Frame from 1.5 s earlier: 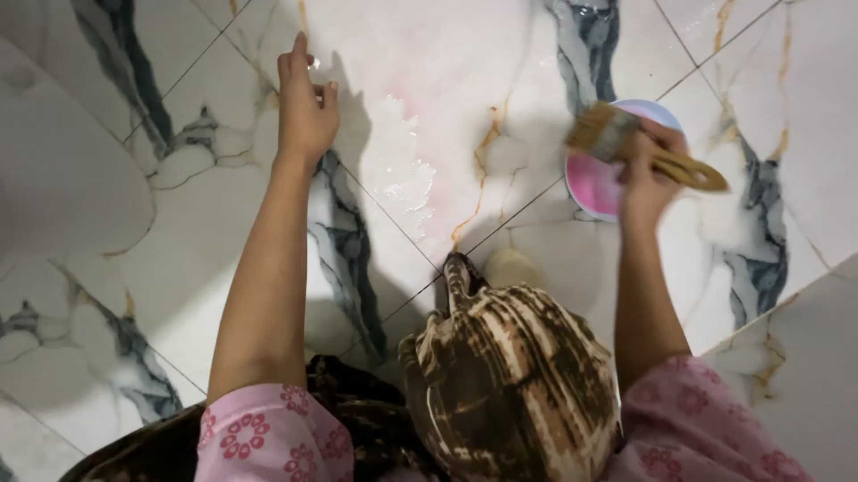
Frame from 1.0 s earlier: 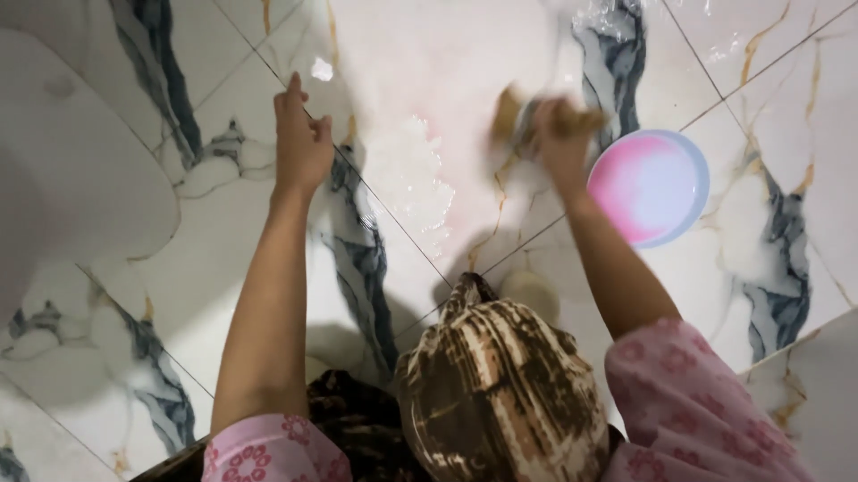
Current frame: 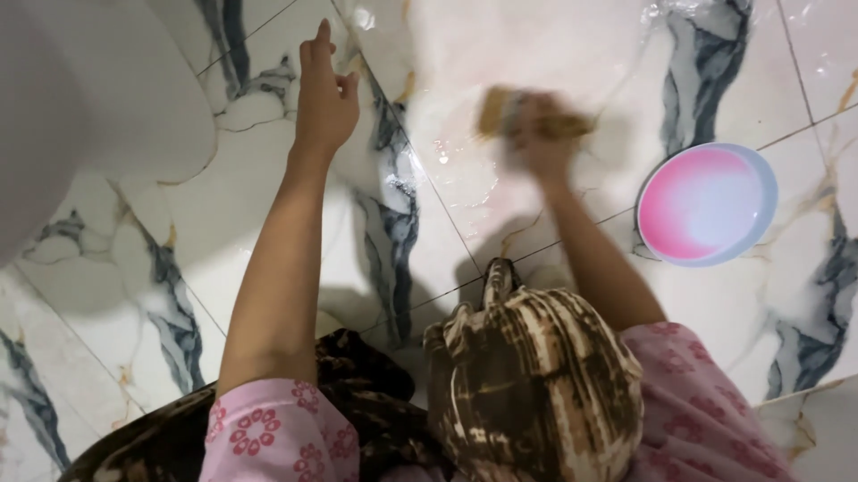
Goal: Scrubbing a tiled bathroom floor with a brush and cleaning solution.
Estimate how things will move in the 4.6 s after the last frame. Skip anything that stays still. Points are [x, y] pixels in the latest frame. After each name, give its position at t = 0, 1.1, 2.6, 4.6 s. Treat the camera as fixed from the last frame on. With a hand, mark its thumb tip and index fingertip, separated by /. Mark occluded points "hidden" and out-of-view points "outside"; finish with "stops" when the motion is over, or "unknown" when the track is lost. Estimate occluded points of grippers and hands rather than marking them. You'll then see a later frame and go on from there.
wooden-handled paintbrush: [530, 119] [510, 90] [386, 5] [564, 155]
left hand: [351, 76]/[324, 20] [311, 108]/[277, 72] [283, 156]/[242, 125] [340, 20]/[332, 0]
right hand: [523, 109]/[524, 107] [502, 76]/[501, 73] outside [545, 144]/[543, 141]

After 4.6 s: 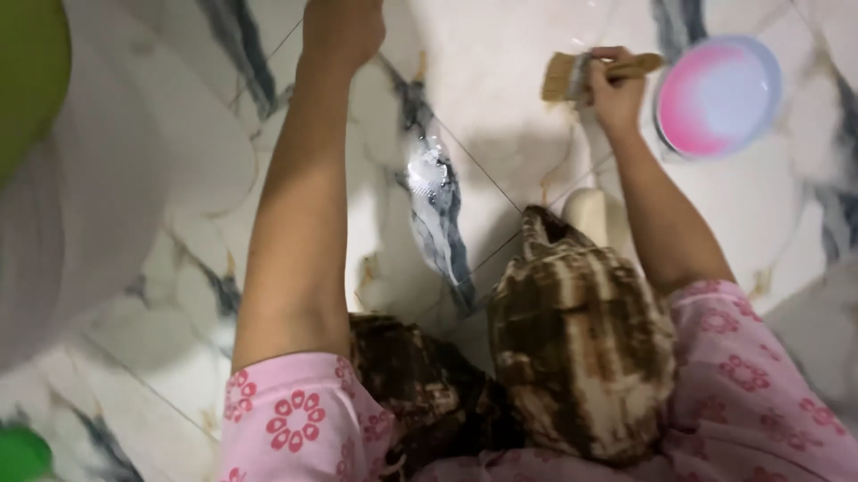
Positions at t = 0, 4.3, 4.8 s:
wooden-handled paintbrush: [597, 74] [589, 201] [548, 181]
right hand: [577, 68]/[573, 69] [574, 204]/[575, 196] [557, 167]/[552, 163]

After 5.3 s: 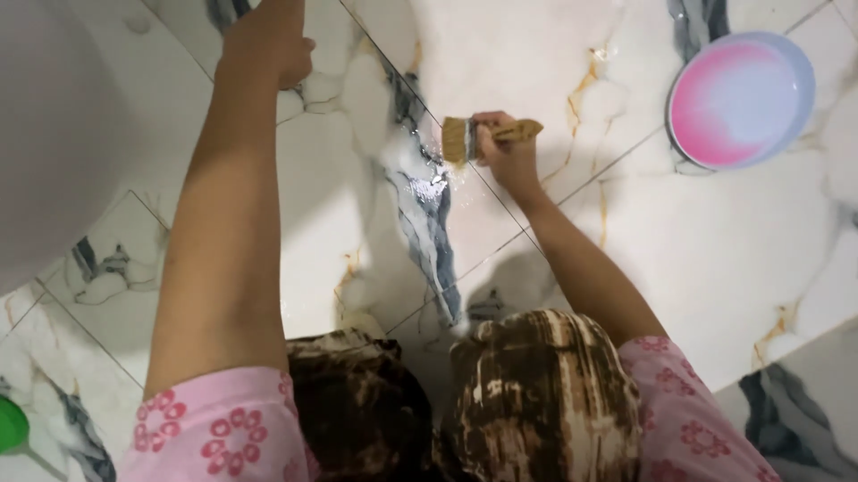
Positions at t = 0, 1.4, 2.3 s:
wooden-handled paintbrush: [488, 135] [390, 9] [441, 55]
right hand: [499, 114]/[497, 107] [377, 3]/[378, 3] [422, 61]/[418, 60]

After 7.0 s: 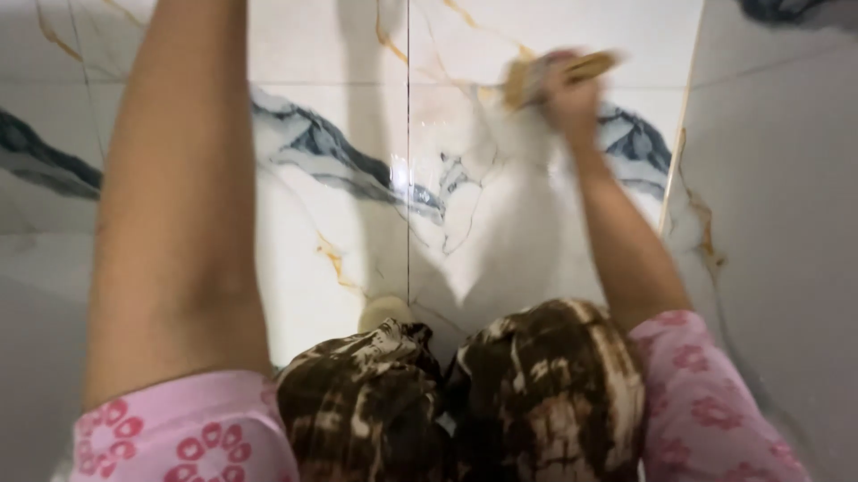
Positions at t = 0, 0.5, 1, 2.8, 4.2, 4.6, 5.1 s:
wooden-handled paintbrush: [556, 75] [532, 75] [485, 83] [645, 185] [528, 98] [373, 35] [502, 132]
light blue plastic bowl of pink solution: hidden hidden hidden hidden [355, 19] [347, 37] [362, 53]
right hand: [553, 64]/[551, 63] [525, 59]/[520, 58] [473, 54]/[477, 76] [642, 174]/[641, 168] [524, 84]/[523, 75] [361, 26]/[367, 33] [513, 119]/[512, 110]

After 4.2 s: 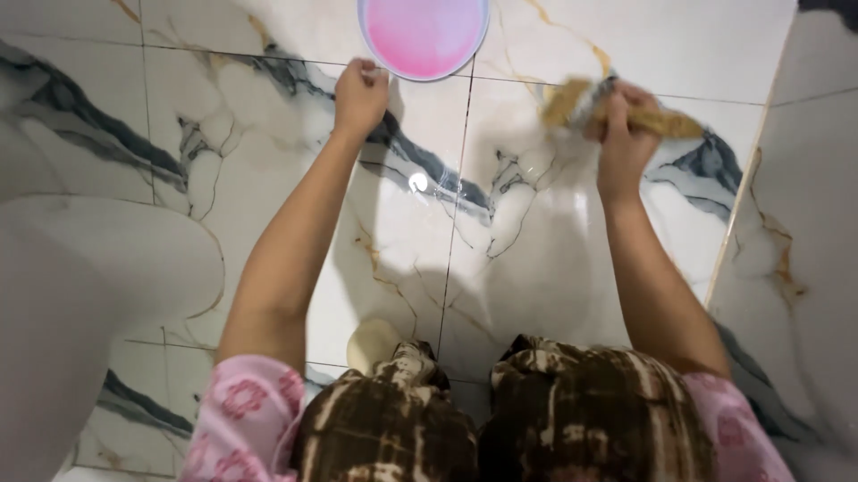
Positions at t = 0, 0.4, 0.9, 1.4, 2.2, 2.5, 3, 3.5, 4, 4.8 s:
wooden-handled paintbrush: [614, 112] [452, 35] [578, 146] [578, 135] [524, 171] [528, 95] [527, 108] [517, 111] [535, 97] [533, 119]
light blue plastic bowl of pink solution: [422, 20] [409, 37] [424, 55] [361, 161] [357, 182] stops
left hand: [385, 77]/[372, 68] [378, 60]/[366, 40] [382, 72]/[367, 51] [319, 206]/[310, 183] [309, 226]/[292, 207] [321, 219]/[307, 197] [315, 249]/[298, 224] [356, 143]/[336, 116] [331, 159]/[311, 135] [289, 177]/[272, 150]
right hand: [613, 98]/[611, 88] [442, 24]/[445, 33] [592, 134]/[592, 124] [581, 132]/[575, 122] [517, 158]/[512, 156] [521, 92]/[519, 98] [522, 98]/[521, 108] [533, 84]/[530, 90] [540, 90]/[535, 80] [538, 93]/[540, 92]

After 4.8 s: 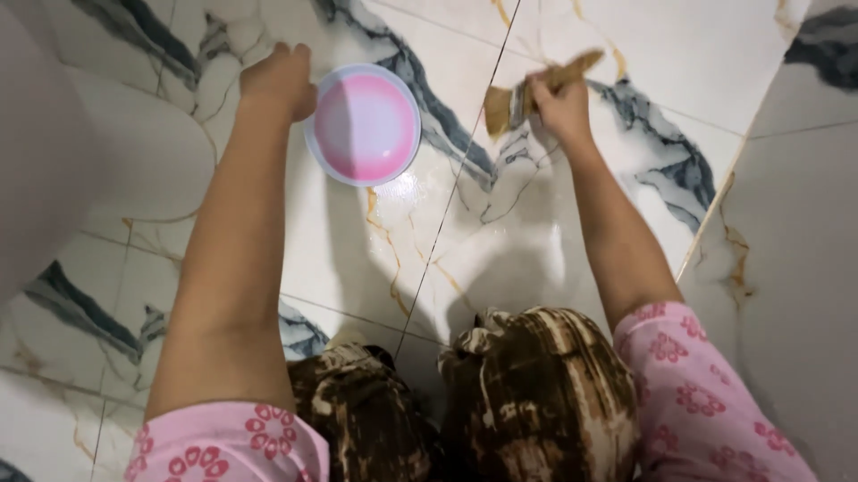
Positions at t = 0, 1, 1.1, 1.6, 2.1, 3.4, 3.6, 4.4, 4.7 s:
wooden-handled paintbrush: [539, 94] [547, 75] [565, 53] [540, 71] [522, 93] [596, 95] [526, 156] [533, 64] [560, 109]
left hand: [302, 85]/[291, 56] [321, 85]/[317, 55] [321, 82]/[319, 53] [316, 82]/[313, 52] [321, 71]/[319, 46] [322, 82]/[327, 55] [323, 76]/[328, 53] [318, 77]/[322, 52] [315, 74]/[320, 54]
right hand: [549, 69]/[550, 70] [541, 76]/[538, 78] [550, 52]/[547, 53] [537, 65]/[534, 69] [527, 83]/[525, 86] [591, 89]/[587, 88] [532, 147]/[527, 150] [539, 53]/[536, 56] [567, 96]/[564, 101]

